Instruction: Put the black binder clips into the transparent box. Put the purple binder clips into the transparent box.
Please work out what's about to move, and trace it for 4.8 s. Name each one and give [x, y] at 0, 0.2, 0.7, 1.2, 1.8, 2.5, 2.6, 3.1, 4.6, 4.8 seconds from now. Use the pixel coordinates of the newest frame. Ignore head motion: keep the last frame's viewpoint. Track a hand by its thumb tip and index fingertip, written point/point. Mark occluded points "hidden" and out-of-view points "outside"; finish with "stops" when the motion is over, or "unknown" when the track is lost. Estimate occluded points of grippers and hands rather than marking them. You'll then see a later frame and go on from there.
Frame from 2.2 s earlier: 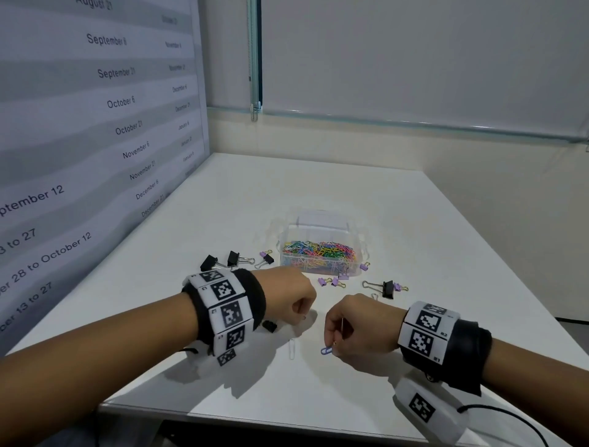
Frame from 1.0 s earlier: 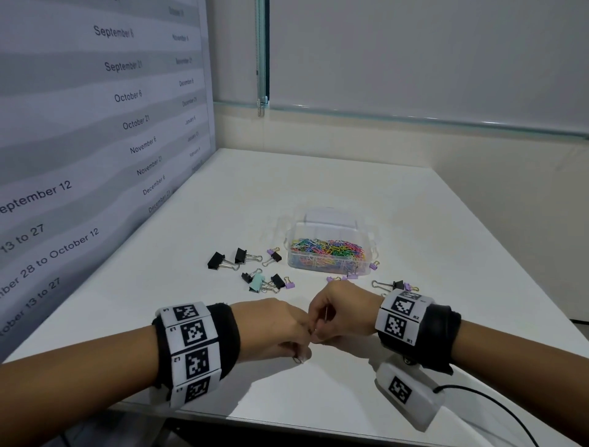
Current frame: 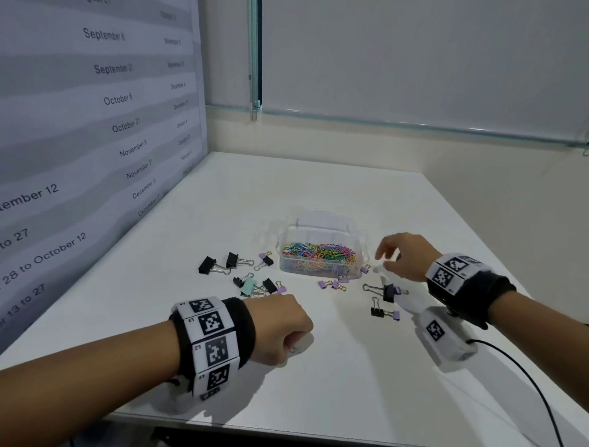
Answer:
large black binder clip: [208, 265] [208, 265] hidden hidden hidden [248, 303] [248, 302] [246, 303] hidden hidden
large black binder clip: [233, 261] [233, 261] hidden hidden hidden [262, 292] [258, 289] [250, 292] [248, 280] [252, 250]
large black binder clip: [388, 293] [387, 296] [347, 318] [347, 318] [347, 318] [347, 318] [347, 318] hidden [341, 299] [345, 235]
black binder clip: [269, 286] [269, 286] [269, 286] [269, 286] [269, 286] [294, 323] [299, 328] [298, 322] stops
small black binder clip: [238, 282] [238, 282] hidden hidden hidden hidden [235, 297] [232, 303] [239, 311] [239, 311]
mint green binder clip: [248, 288] [248, 288] hidden hidden [251, 282] [267, 310] [267, 310] [268, 312] hidden hidden
purple binder clip: [281, 289] [281, 289] [281, 289] [281, 289] [281, 289] [308, 310] [311, 313] hidden hidden [340, 308]
left hand: [281, 342]/[283, 339] [283, 342]/[286, 335] [307, 257]/[311, 252] [279, 224]/[302, 223] [268, 296]/[263, 263] [252, 311]/[271, 287] [243, 309]/[266, 284] [232, 312]/[253, 298] [259, 294]/[250, 282] [266, 258]/[253, 258]
right hand: [382, 261]/[378, 260] [380, 293]/[384, 287] [360, 281]/[362, 278] [359, 288]/[355, 290] [343, 293]/[337, 282] [298, 331]/[286, 311] [305, 328]/[298, 316] [272, 314]/[250, 306] [336, 311]/[338, 291] [335, 242]/[346, 233]

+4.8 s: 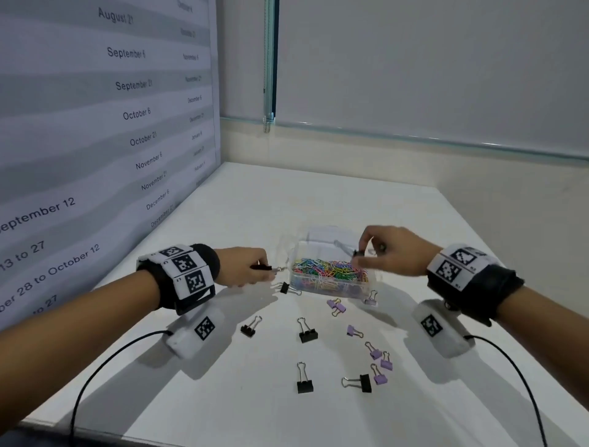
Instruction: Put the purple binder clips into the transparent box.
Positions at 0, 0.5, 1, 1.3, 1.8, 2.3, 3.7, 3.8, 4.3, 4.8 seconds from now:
transparent box of paper clips: [330, 273] [330, 273] [330, 273] [340, 292] [340, 314] stops
large black binder clip: [262, 267] [314, 223] [317, 247] hidden hidden hidden hidden hidden hidden hidden
large black binder clip: [358, 254] [345, 233] [353, 235] hidden hidden hidden hidden hidden hidden hidden
black binder clip: [364, 383] [364, 383] [364, 383] [364, 383] [364, 383] [364, 383] [370, 368] [371, 369] [380, 332] [359, 241]
small black binder clip: [284, 288] [284, 288] [284, 288] [284, 288] [284, 288] [275, 323] [309, 361] [307, 363] [296, 344] [305, 248]
purple binder clip: [370, 300] [370, 300] [370, 300] [374, 307] [382, 318] [391, 331] hidden hidden hidden hidden
left hand: [276, 276]/[263, 274] [324, 231]/[314, 224] [314, 249]/[325, 252] [318, 267]/[330, 270] [273, 275]/[275, 274] [285, 354]/[284, 317] [307, 365]/[316, 359] [303, 362]/[312, 363] [293, 339]/[301, 352] [310, 256]/[314, 258]
right hand: [348, 262]/[359, 253] [344, 243]/[348, 235] [347, 246]/[342, 237] [356, 261]/[347, 260] [401, 308]/[396, 301] [385, 341]/[384, 330] [358, 383]/[355, 368] [361, 382]/[363, 372] [376, 340]/[374, 337] [358, 248]/[354, 247]

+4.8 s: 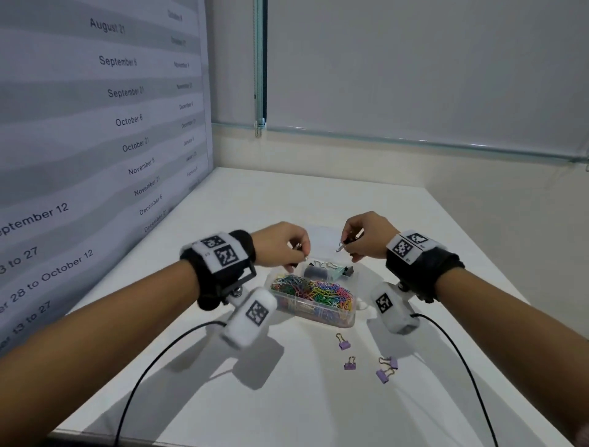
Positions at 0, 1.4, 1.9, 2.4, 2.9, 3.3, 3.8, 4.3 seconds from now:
purple binder clip: [383, 376] [383, 376] [379, 370] [379, 342] [356, 253] hidden hidden hidden
purple binder clip: [344, 344] [344, 344] hidden hidden hidden [299, 243] hidden hidden
purple binder clip: [350, 365] [350, 365] [350, 364] [348, 347] [345, 345] [345, 345] [341, 339] hidden
left hand: [302, 255]/[307, 257] [346, 329]/[348, 313] [356, 362]/[346, 353] [332, 339]/[337, 349] [342, 315]/[339, 309] [307, 252]/[299, 249] [279, 263]/[277, 250] [282, 274]/[277, 261]
right hand: [349, 247]/[346, 245] [386, 384]/[376, 356] [386, 376]/[378, 369] [381, 344]/[366, 340] [354, 257]/[349, 253] [345, 284]/[343, 281] [341, 343]/[336, 350] [309, 251]/[306, 251]

